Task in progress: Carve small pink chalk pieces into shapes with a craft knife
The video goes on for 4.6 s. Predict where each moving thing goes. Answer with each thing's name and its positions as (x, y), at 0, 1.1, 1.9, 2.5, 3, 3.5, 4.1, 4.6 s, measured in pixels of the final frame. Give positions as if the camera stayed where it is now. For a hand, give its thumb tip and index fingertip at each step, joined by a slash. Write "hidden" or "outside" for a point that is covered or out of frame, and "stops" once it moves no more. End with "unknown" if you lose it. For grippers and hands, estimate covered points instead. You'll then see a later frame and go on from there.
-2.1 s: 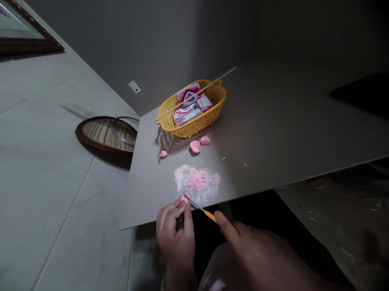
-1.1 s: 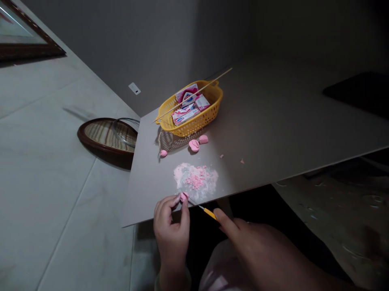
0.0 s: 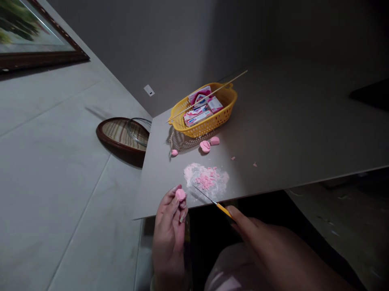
small pink chalk piece: (181, 195) (193, 192) (193, 193) (178, 196) (179, 198) (178, 199) (180, 196) (190, 193)
left hand: (178, 195)/(178, 189) (193, 194)/(191, 193) (192, 196)/(189, 194) (174, 196)/(175, 190) (177, 199)/(180, 193) (177, 199)/(177, 200) (180, 197)/(178, 193) (194, 198)/(186, 191)
right hand: (257, 241)/(223, 212) (256, 245)/(223, 212) (252, 236)/(224, 210) (253, 246)/(221, 210) (254, 246)/(223, 215) (250, 235)/(222, 213) (250, 237)/(221, 214) (259, 237)/(226, 213)

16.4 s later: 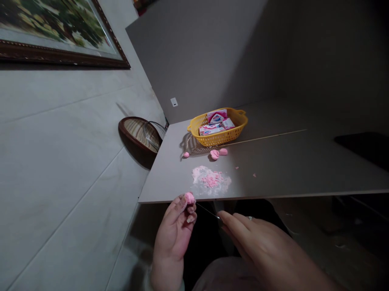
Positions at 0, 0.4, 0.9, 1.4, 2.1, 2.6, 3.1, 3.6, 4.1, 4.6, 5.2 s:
small pink chalk piece: (189, 198) (188, 198) (189, 201) (186, 201) (185, 202) (184, 202) (187, 205) (190, 208) (188, 204) (188, 207) (189, 199)
yellow-handled craft knife: (219, 218) (219, 219) (218, 227) (217, 233) (214, 223) (217, 221) (216, 222) (225, 235) (216, 217) (221, 232) (214, 204)
left hand: (189, 198)/(188, 199) (188, 199)/(187, 200) (192, 202)/(188, 201) (188, 203)/(184, 199) (187, 203)/(184, 201) (182, 204)/(183, 204) unknown
right hand: (240, 233)/(217, 219) (241, 233)/(217, 220) (231, 239)/(210, 228) (211, 232)/(212, 248) (218, 229)/(214, 238) (222, 230)/(211, 234) (229, 236)/(211, 223) (217, 237)/(219, 253) (225, 225)/(214, 226) (214, 229)/(215, 242) (224, 219)/(215, 218)

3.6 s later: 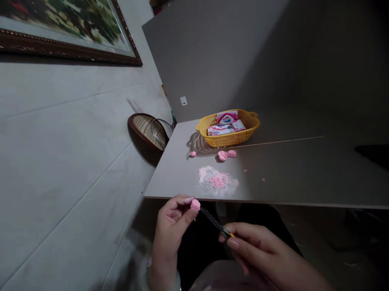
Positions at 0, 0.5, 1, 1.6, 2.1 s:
small pink chalk piece: (196, 205) (194, 202) (193, 205) (195, 196) (197, 196)
yellow-handled craft knife: (230, 235) (221, 217) (226, 232) (219, 204) (236, 219)
left hand: (196, 205)/(193, 202) (197, 202)/(193, 200) (196, 204)/(193, 201) (200, 197)/(194, 195) (198, 198)/(196, 197)
right hand: (223, 236)/(223, 252) (230, 226)/(219, 226) (219, 229)/(219, 242) (229, 220)/(220, 218) (229, 221)/(233, 238)

